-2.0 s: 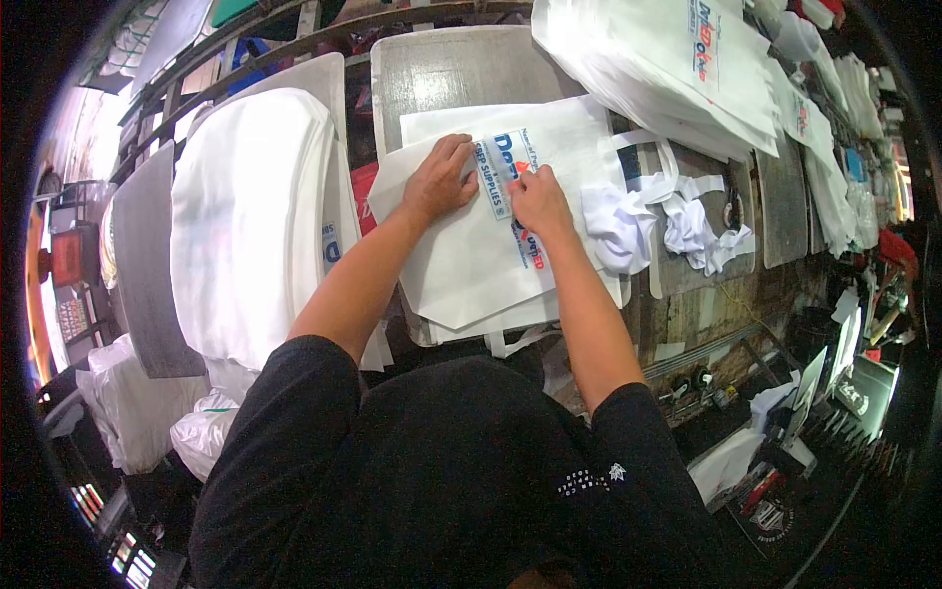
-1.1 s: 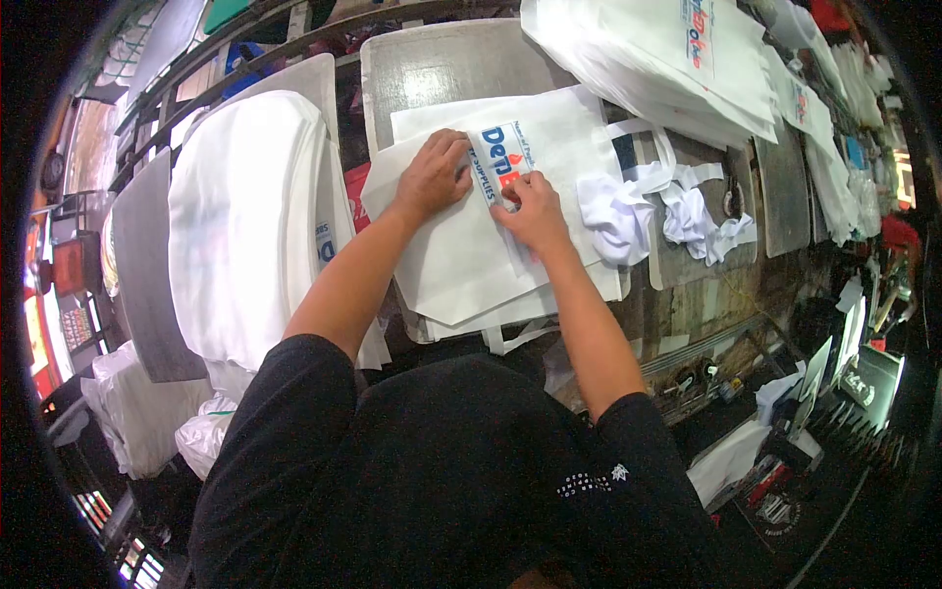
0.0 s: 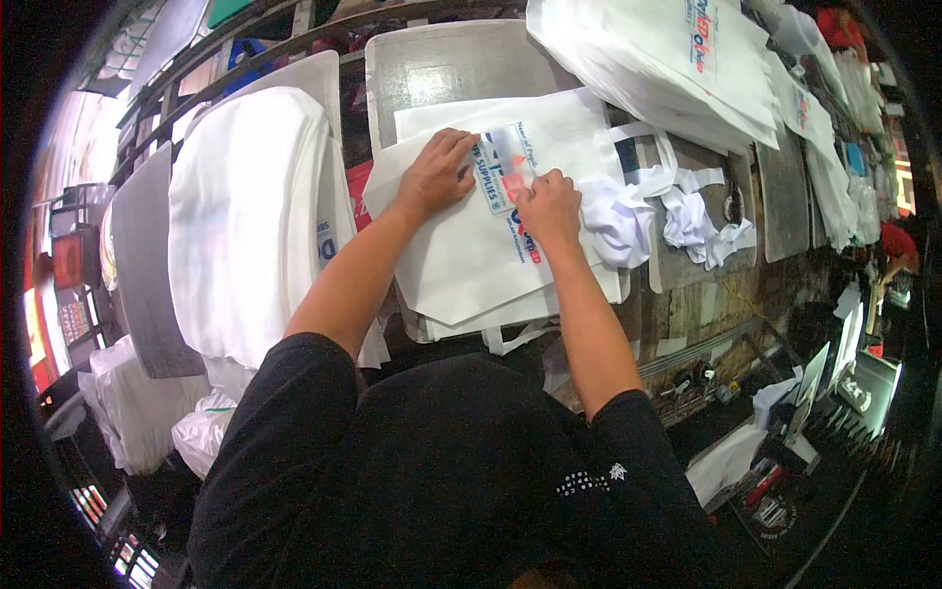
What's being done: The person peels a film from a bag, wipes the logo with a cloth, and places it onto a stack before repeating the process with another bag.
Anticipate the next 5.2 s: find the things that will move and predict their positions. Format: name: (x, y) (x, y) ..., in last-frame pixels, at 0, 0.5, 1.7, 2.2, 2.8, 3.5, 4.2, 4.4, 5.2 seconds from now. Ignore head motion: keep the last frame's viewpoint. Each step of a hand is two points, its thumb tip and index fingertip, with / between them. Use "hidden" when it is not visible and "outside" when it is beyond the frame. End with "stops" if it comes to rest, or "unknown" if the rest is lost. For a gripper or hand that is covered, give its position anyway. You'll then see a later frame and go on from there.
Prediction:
clear transfer film: (514, 187) (524, 186) (534, 189) (549, 189) (563, 184) (566, 187) (513, 191) stops
right hand: (522, 189)/(535, 188) (530, 188)/(542, 180) (542, 182)/(555, 175) (560, 175)/(569, 169) (584, 165)/(592, 164) (600, 167)/(606, 168) (501, 228)/(508, 202) (565, 226)/(588, 208) (538, 254)/(559, 229)

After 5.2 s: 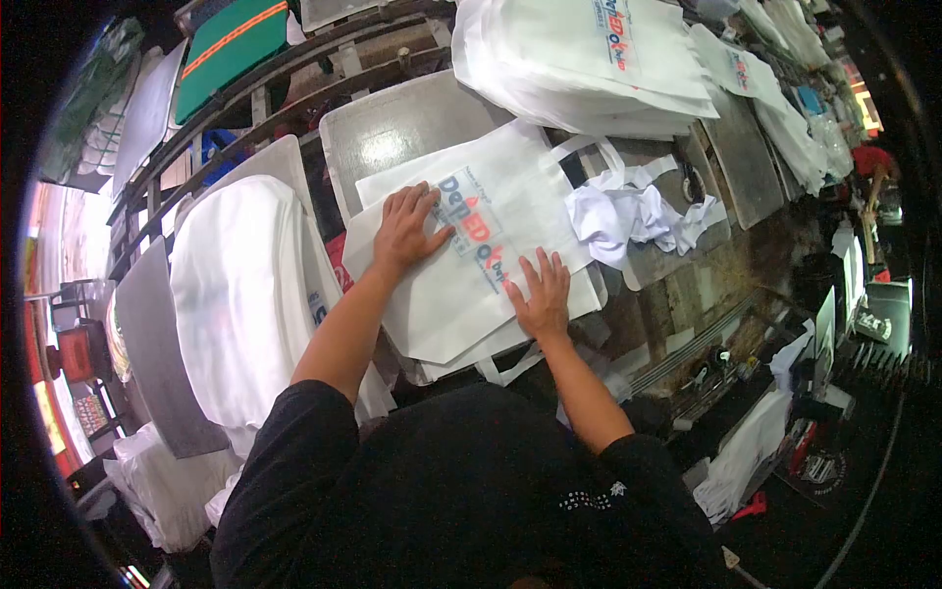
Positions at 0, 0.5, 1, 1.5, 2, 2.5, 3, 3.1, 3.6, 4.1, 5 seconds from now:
left hand: (449, 226)/(435, 188) (449, 229)/(441, 190) (451, 229)/(441, 190) (449, 228)/(439, 186) (450, 232)/(442, 186) (448, 232)/(441, 192) (451, 232)/(441, 192) (449, 232)/(441, 191) (446, 231)/(442, 191) (447, 232)/(441, 189) (361, 255)/(329, 241)
right hand: (509, 282)/(523, 255) (508, 283)/(524, 255) (509, 284)/(523, 256) (510, 282)/(530, 253) (517, 263)/(545, 241) (506, 267)/(530, 254) (519, 264)/(533, 252) (518, 265)/(532, 252) (519, 265)/(534, 253) (516, 265)/(531, 249) (576, 237)/(596, 225)

